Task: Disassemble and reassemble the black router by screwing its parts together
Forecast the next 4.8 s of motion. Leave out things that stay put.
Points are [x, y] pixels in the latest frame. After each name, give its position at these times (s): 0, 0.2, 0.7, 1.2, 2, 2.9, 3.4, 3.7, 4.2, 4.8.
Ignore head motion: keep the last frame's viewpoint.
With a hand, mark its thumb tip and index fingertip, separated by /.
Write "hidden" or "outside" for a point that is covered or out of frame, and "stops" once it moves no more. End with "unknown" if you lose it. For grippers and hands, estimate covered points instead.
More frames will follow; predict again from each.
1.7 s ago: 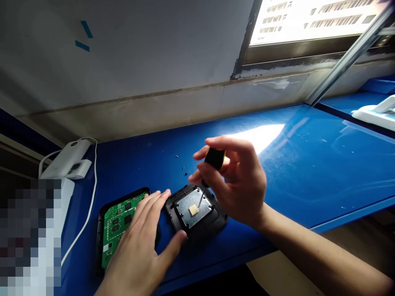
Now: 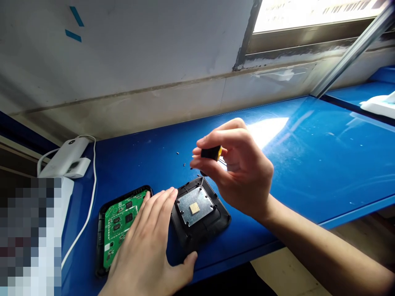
black and yellow screwdriver: [210, 156] [210, 167] [213, 160] [214, 155] [217, 150] [218, 150] [219, 156] [215, 152] [216, 156] [213, 152]
small black screw: [199, 188] [199, 187] [197, 184] [198, 184] [204, 184] [193, 183] [189, 186] [186, 184] stops
left hand: [181, 241]/[177, 192] [181, 239]/[177, 191] [189, 240]/[180, 193] [188, 237]/[180, 190] [186, 235]/[179, 193] [189, 238]/[181, 194] [190, 241]/[181, 193] [189, 241]/[181, 192] [191, 242]/[181, 193] [189, 239]/[181, 193]
right hand: [193, 163]/[200, 149] [215, 164]/[196, 151] [204, 164]/[203, 145] [226, 154]/[211, 132] [221, 152]/[215, 130] [226, 150]/[217, 130] [233, 151]/[221, 128] [226, 150]/[222, 126] [234, 150]/[222, 129] [219, 151]/[214, 127]

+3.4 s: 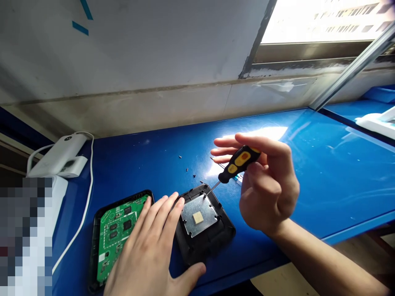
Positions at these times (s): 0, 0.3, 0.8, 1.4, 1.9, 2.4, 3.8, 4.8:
black and yellow screwdriver: [235, 165] [232, 161] [233, 166] [229, 161] [226, 155] [223, 162] [219, 159] [211, 159]
small black screw: [204, 197] [202, 195] [201, 195] [199, 195] [192, 180] hidden [182, 176] [182, 177]
right hand: [250, 161]/[241, 136] [242, 159]/[246, 134] [251, 160]/[244, 138] [233, 159]/[233, 134] [236, 149]/[249, 129] [226, 154]/[224, 138] [220, 160]/[234, 147] [216, 161]/[226, 148]

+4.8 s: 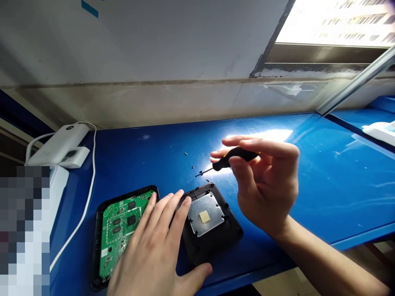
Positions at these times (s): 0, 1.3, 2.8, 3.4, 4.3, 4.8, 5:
black and yellow screwdriver: [230, 159] [226, 182] [187, 207] [190, 225] [192, 214] [196, 203] [194, 211]
left hand: [193, 251]/[189, 200] [192, 251]/[191, 200] [200, 255]/[189, 199] [202, 254]/[189, 200] stops
right hand: [233, 161]/[251, 147] [237, 189]/[253, 164] [200, 201]/[170, 196] [172, 234]/[167, 217] [169, 215]/[165, 203] [176, 199]/[171, 186] [192, 195]/[174, 182]

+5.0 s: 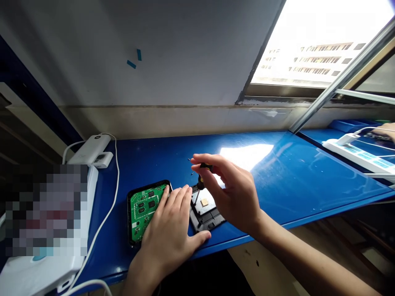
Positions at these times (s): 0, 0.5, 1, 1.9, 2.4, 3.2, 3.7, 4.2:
right hand: [201, 170]/[194, 161] [206, 170]/[192, 162] [214, 171]/[199, 167] [205, 176]/[194, 167] [197, 178]/[195, 168] [217, 172]/[200, 159] [211, 173]/[195, 165] [204, 182]/[194, 170]

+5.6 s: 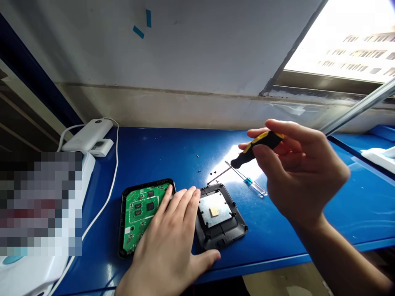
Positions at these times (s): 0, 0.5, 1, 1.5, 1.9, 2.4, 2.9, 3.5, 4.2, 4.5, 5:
black and yellow screwdriver: [252, 150] [238, 149] [230, 152] [216, 159] [212, 162] [218, 161] stops
small black screw: [208, 185] [203, 176] [196, 173] [185, 171] [180, 163] [188, 162] stops
left hand: [213, 249]/[199, 190] [209, 247]/[203, 192] [204, 243]/[198, 193] [204, 241]/[195, 194] [200, 242]/[198, 194] [197, 248]/[198, 196] [205, 219]/[208, 202] [201, 216]/[213, 194] [204, 217]/[214, 199] [204, 210]/[210, 192] [204, 201]/[212, 186]
right hand: [251, 148]/[271, 124] [241, 146]/[249, 134] [234, 146]/[232, 140] [222, 154]/[220, 153] [219, 159]/[217, 157] [223, 237]/[211, 194] [220, 227]/[213, 198] [233, 231]/[234, 193] [219, 224]/[216, 195] [222, 218]/[221, 191] [225, 236]/[225, 193]

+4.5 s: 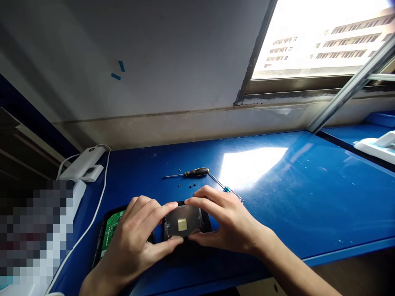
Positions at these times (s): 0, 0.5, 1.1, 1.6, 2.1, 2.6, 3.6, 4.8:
metal plate with yellow pad: [183, 223] [180, 222] [184, 229] [185, 234] [181, 218] [182, 217] [183, 224] [182, 227]
left hand: [173, 225]/[176, 206] [173, 216]/[178, 200] [188, 231]/[182, 204] [188, 234]/[186, 215] [172, 225]/[173, 205] [172, 223]/[171, 200] [185, 223]/[179, 205] [182, 231]/[180, 208]
right hand: [191, 231]/[187, 204] [183, 249]/[184, 206] [178, 255]/[179, 196] [181, 234]/[176, 202] [187, 225]/[186, 195] [190, 225]/[188, 195] [180, 249]/[177, 200] [188, 231]/[184, 200]

